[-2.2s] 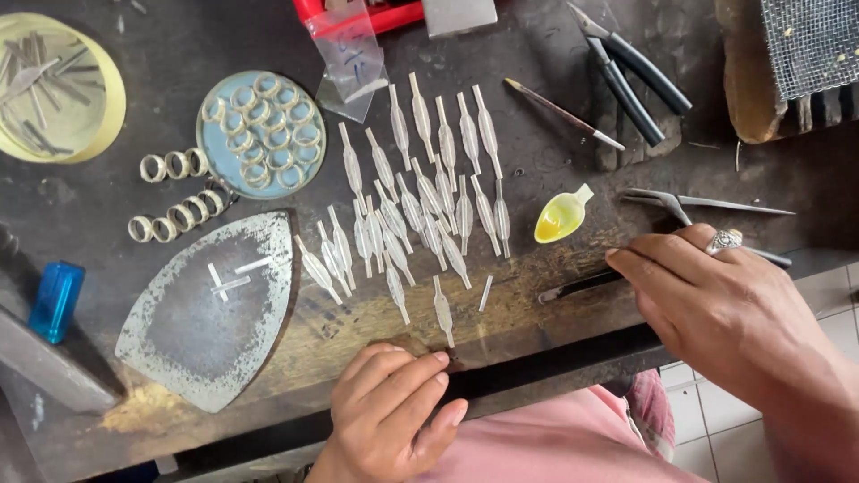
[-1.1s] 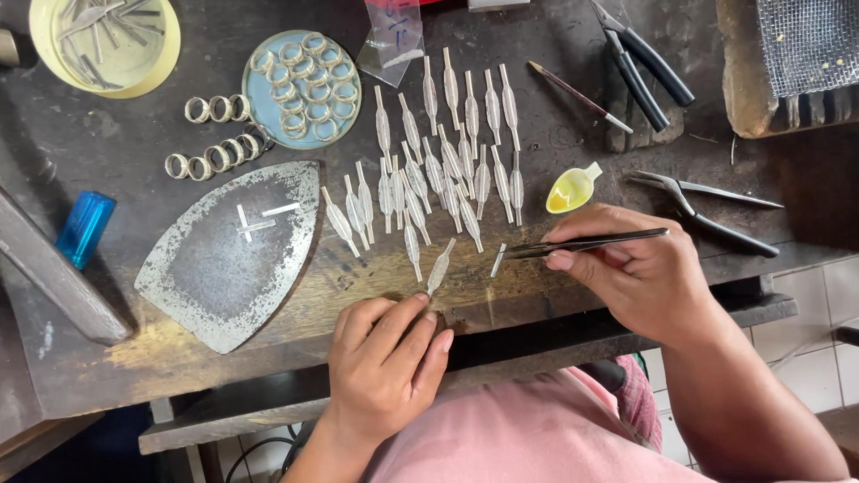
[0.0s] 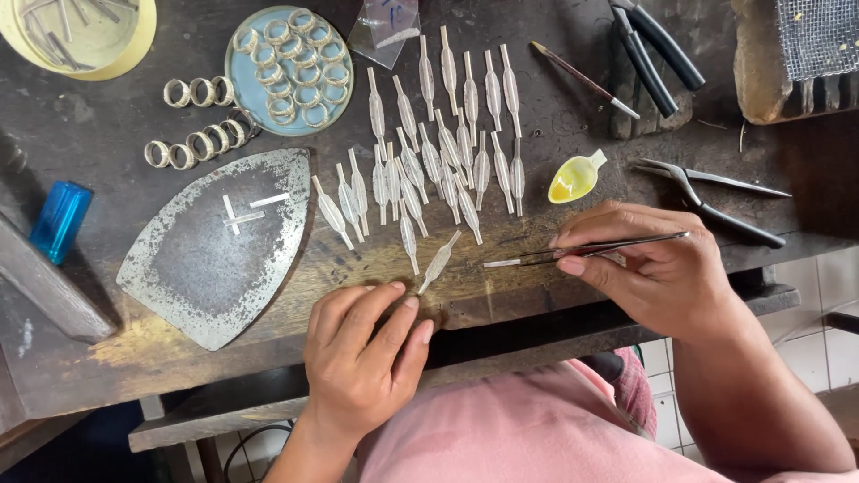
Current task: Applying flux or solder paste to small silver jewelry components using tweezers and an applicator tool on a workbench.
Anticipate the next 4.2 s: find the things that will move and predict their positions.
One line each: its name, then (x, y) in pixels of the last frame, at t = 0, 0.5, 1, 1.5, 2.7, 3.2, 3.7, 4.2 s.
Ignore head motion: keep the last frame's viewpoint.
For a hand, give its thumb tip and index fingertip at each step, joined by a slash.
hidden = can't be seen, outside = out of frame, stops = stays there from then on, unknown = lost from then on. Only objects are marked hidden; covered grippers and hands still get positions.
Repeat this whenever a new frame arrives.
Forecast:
dark metal tweezers: (601, 247) (591, 257) (547, 260) (531, 264) (556, 265) (553, 259) (529, 277) (575, 273)
leaf-shaped silver ring blank: (438, 263) (435, 261) (429, 274) (434, 278) (446, 283) (419, 277) (420, 279) hidden
small thin silver strip: (502, 263) (500, 262) (453, 275) (440, 279) hidden hidden hidden hidden
left hand: (428, 320)/(414, 306) (422, 317)/(413, 299) (415, 312)/(403, 293) (416, 307)/(403, 291) (430, 318)/(419, 303) (447, 325)/(440, 309) (425, 316)/(406, 293) (472, 317)/(448, 283)
right hand: (560, 264)/(561, 248) (550, 269)/(554, 255) (504, 276)/(509, 264) (493, 277)/(494, 268) (516, 274)/(523, 264) (511, 266)/(519, 258) (486, 284)/(493, 276) (537, 278)/(542, 269)

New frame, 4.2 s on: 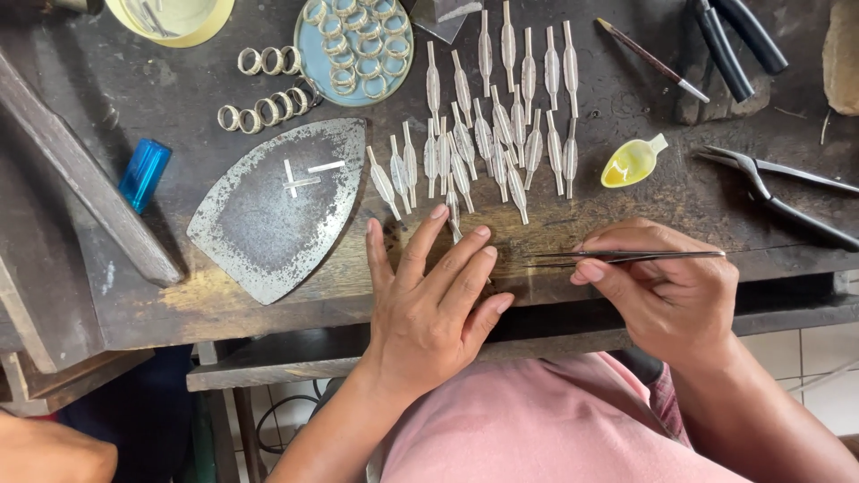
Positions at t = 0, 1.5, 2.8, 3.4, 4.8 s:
dark metal tweezers: (623, 256) (534, 235) (563, 293) (601, 286) (617, 249)
leaf-shaped silver ring blank: hidden (462, 258) (504, 237) (514, 240) (521, 270)
small thin silver strip: hidden (457, 246) (493, 247) (516, 240) (519, 264)
left hand: (511, 294)/(490, 258) (494, 348)/(482, 316) (520, 331)/(509, 301) (530, 334)/(524, 304) (547, 372)/(537, 328)
right hand: (582, 258)/(588, 250) (497, 235)/(501, 229) (527, 272)/(535, 268) (558, 262)/(579, 261) (582, 248)/(585, 252)

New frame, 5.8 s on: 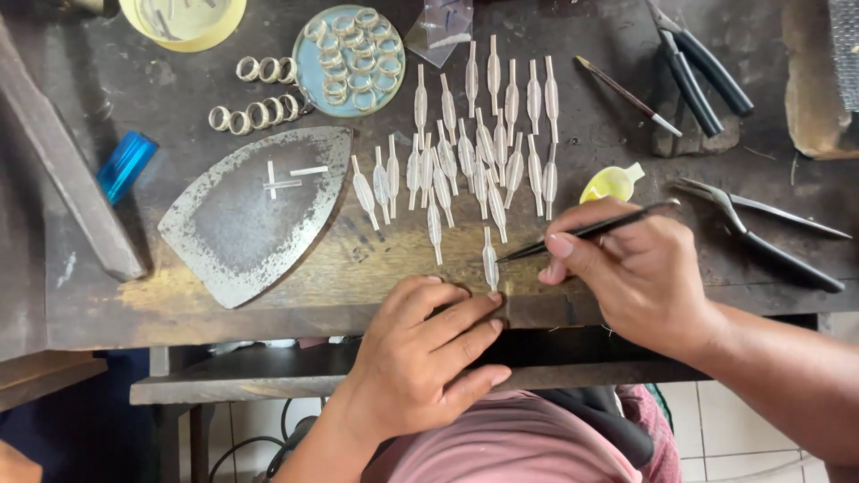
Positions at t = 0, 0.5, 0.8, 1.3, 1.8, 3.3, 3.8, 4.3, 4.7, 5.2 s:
dark metal tweezers: (588, 231) (589, 231) (586, 231) (584, 233) (589, 230) (585, 240) (636, 262) (547, 260) stops
small thin silver strip: (491, 263) (487, 253) (486, 250) (485, 251) (485, 251) (485, 243) hidden hidden hidden hidden
left hand: (512, 368)/(497, 325) (504, 344)/(493, 312) (504, 342)/(493, 310) (503, 340)/(491, 311) (500, 340)/(492, 313) (513, 322)/(498, 280) (510, 322)/(495, 289) stops
right hand: (554, 238)/(550, 236) (554, 236)/(550, 234) (552, 236)/(546, 233) (547, 233)/(545, 231) (550, 234)/(547, 231) (543, 242)/(544, 237) (604, 266)/(577, 264) (581, 271)/(515, 252) (578, 266)/(515, 248) (583, 266)/(513, 255)

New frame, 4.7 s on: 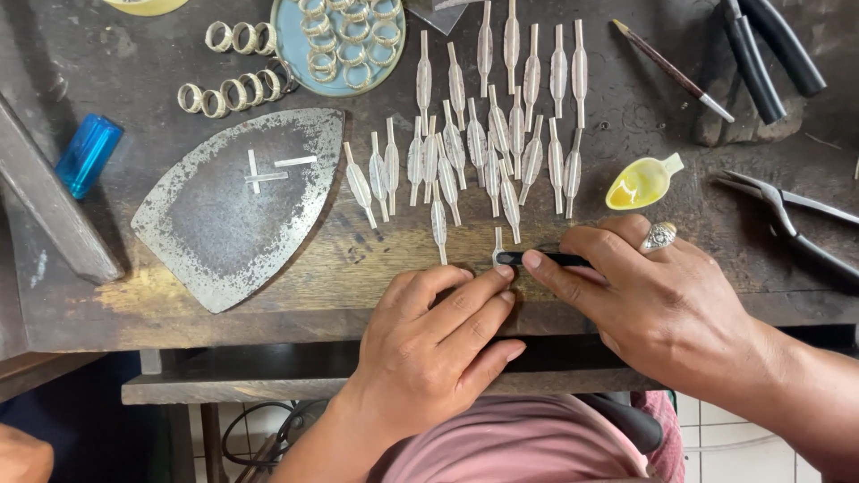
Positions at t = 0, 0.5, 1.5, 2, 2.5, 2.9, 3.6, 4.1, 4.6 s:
dark metal tweezers: (564, 260) (564, 263) (567, 267) (608, 291) (677, 288) (654, 268) (650, 269) (579, 265) (564, 261)
left hand: (525, 337)/(509, 295) (524, 334)/(509, 301) (516, 357)/(498, 333) (522, 372)/(501, 341) (525, 373)/(502, 344) (523, 368)/(502, 338) (527, 352)/(509, 304) (531, 338)/(513, 293) (517, 348)/(503, 305)
right hand: (602, 272)/(533, 252) (608, 272)/(530, 259) (601, 283)/(530, 265) (572, 299)/(574, 243) (657, 313)/(591, 258) (584, 290)/(569, 259) (588, 279)/(589, 257) (617, 280)/(537, 254) (602, 273)/(529, 252)

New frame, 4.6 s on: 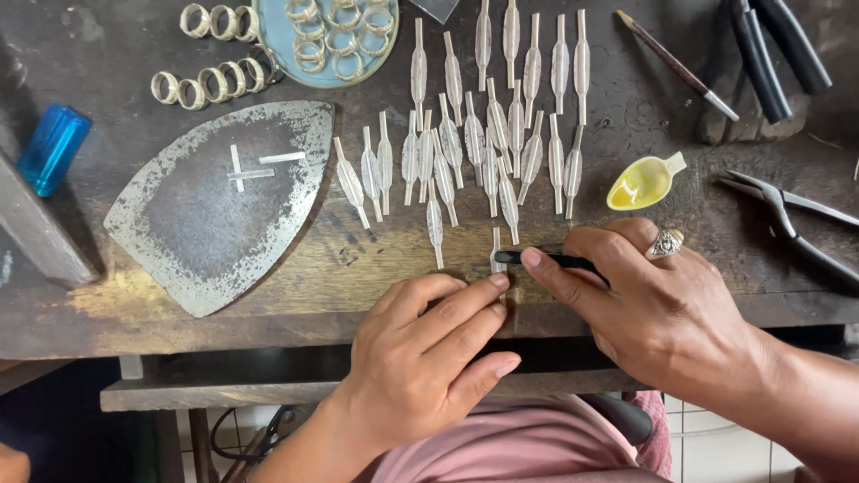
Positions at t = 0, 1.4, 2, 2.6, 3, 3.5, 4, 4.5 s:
dark metal tweezers: (564, 260) (577, 267) (577, 272) (680, 317) (661, 284) (667, 280) (637, 192) (642, 185)
leaf-shaped silver ring blank: (498, 263) (502, 270) (502, 268) (506, 275) (507, 269) (511, 286) stops
small thin silver strip: (500, 269) (500, 269) (500, 269) (500, 269) hidden hidden hidden (555, 194)
left hand: (518, 354)/(502, 309) (523, 377)/(506, 339) (527, 362)/(500, 322) (517, 336)/(495, 311) (512, 278)/(491, 274) (474, 276)/(471, 292) (543, 258)/(536, 266) (550, 205)/(558, 209)
right hand: (602, 273)/(528, 251) (622, 270)/(541, 260) (604, 275)/(541, 264) (627, 315)/(598, 255) (617, 295)/(595, 261) (635, 295)/(600, 272) (586, 219)/(618, 277) (585, 197)/(576, 239)

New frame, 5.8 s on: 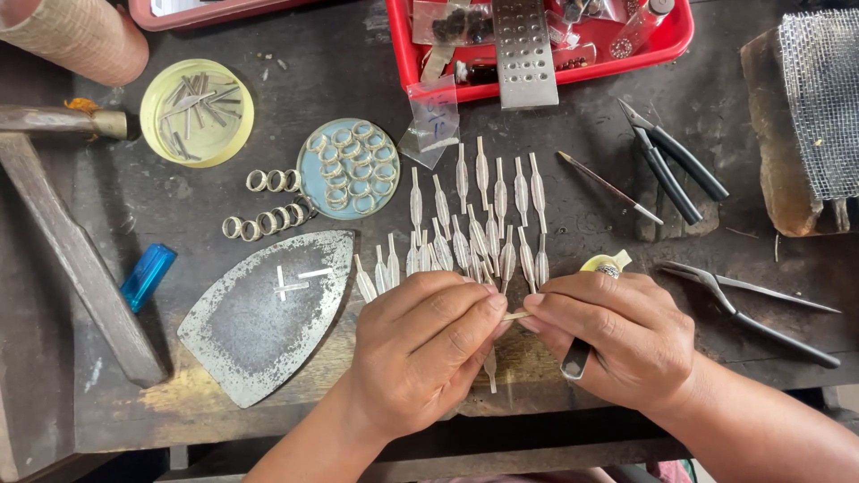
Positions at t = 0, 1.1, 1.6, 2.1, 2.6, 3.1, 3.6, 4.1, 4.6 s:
dark metal tweezers: (577, 357) (581, 369) (586, 331) (585, 317) (576, 309) (553, 364) (721, 408) (649, 357) (631, 370)
small thin silver strip: (515, 315) (515, 320) (516, 311) (508, 302) (503, 287) (534, 336) (539, 333) (539, 333) (526, 343)
left hand: (501, 320)/(502, 304) (505, 322)/(501, 313) (490, 318)/(497, 333) (482, 303)/(502, 317) (449, 273)/(455, 303) (488, 441)/(474, 417) (503, 427)/(490, 394) (510, 438)/(498, 411) (509, 440)/(497, 410)
right hand: (525, 313)/(535, 301) (525, 313)/(535, 309) (526, 311)/(526, 301) (520, 304)/(520, 297) (519, 294)/(520, 283) (573, 355)/(555, 347) (734, 419)/(694, 371) (609, 354)/(615, 338) (595, 362)/(597, 351)

